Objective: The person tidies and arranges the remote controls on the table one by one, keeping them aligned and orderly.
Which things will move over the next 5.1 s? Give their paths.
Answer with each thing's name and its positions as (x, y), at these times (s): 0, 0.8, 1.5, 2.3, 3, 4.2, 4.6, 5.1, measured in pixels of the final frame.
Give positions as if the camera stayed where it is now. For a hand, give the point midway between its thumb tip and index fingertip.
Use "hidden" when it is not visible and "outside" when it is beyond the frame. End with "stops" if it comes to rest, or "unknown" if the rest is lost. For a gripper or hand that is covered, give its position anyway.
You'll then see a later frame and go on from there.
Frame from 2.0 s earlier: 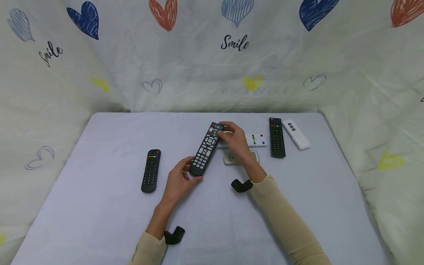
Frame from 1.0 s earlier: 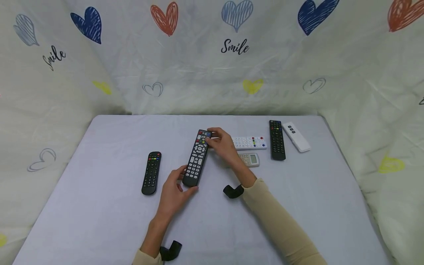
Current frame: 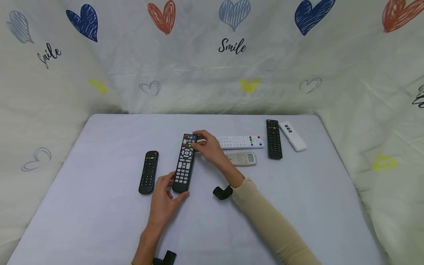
black remote with white buttons: (185, 163) (179, 166) (174, 169) (171, 172) stops
left hand: (186, 183) (181, 186) (178, 190) (174, 192) stops
right hand: (197, 138) (190, 142) (185, 146) (181, 148) stops

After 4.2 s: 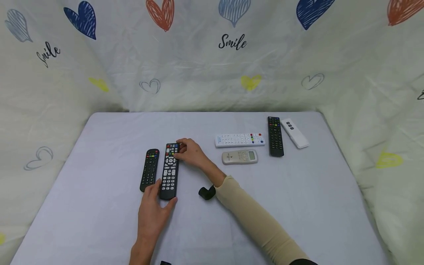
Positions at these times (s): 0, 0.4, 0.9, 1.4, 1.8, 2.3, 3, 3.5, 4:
left hand: (172, 190) (173, 190) (173, 190) (178, 184) (187, 174) (202, 167) (209, 163) (214, 161) (218, 157)
right hand: (180, 149) (180, 148) (181, 149) (185, 147) (194, 142) (210, 137) (229, 135) (240, 135) (248, 138)

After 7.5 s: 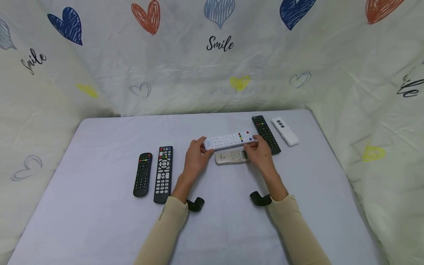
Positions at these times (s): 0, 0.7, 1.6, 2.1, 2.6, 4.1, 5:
white remote with colored buttons: (229, 141) (225, 142) (223, 142) (220, 144) (218, 145) (206, 153) (199, 158)
left hand: (215, 144) (213, 148) (213, 152) (213, 156) (213, 161) (206, 173) (200, 177)
right hand: (256, 140) (253, 138) (250, 131) (244, 129) (240, 128) (223, 132) (214, 135)

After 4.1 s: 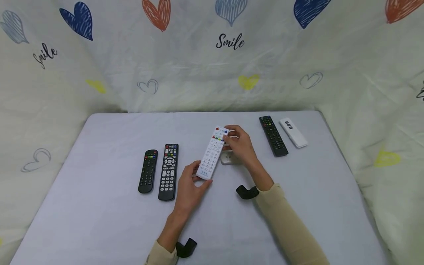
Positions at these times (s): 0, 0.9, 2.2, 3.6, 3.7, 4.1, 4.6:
white remote with colored buttons: (213, 152) (205, 157) (196, 161) (191, 167) stops
left hand: (211, 173) (206, 177) (200, 181) (198, 185) stops
right hand: (230, 132) (220, 135) (207, 139) (200, 142) (200, 142) (201, 145) (200, 147)

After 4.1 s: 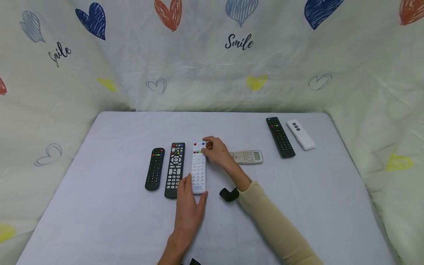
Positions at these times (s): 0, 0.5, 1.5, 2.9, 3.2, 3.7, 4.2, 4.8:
left hand: (205, 184) (204, 184) (203, 184) (214, 176) (222, 172) (228, 168) (230, 165) (233, 161)
right hand: (208, 145) (206, 146) (206, 147) (218, 141) (229, 142) (246, 143) (261, 147) (273, 154)

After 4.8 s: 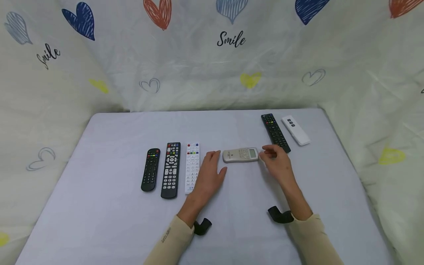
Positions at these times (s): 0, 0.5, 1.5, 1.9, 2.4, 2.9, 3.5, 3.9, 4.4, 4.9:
small beige remote with display: (240, 155) (240, 155) (241, 157) (239, 157) (238, 157) (236, 157) (231, 158) (229, 160) (225, 161) (221, 163)
left hand: (229, 159) (233, 157) (233, 159) (234, 162) (235, 164) (237, 166) (233, 168) (231, 170) (229, 172) (226, 174)
right hand: (268, 151) (267, 154) (264, 155) (262, 151) (257, 148) (252, 146) (245, 145) (242, 147) (238, 147) (233, 147)

